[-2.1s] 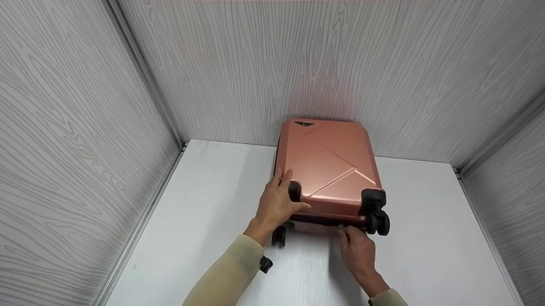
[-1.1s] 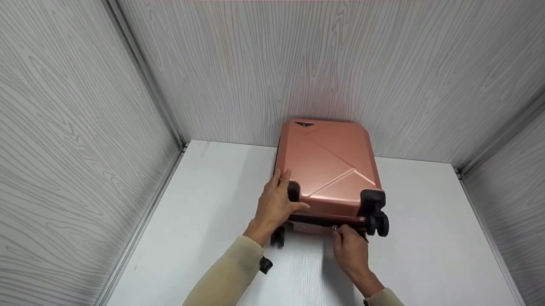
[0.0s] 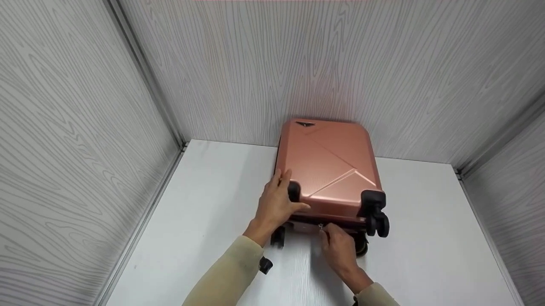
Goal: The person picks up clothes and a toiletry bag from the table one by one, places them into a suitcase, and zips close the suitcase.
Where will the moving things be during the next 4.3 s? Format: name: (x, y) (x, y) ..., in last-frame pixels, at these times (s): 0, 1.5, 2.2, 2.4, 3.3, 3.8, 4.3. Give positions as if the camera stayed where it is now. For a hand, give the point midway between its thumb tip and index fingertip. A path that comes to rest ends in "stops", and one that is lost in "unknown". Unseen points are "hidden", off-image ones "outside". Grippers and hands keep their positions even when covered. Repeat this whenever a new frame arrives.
right hand: (319, 229) (308, 228) (309, 228) (312, 229) (309, 228) (339, 207) unknown

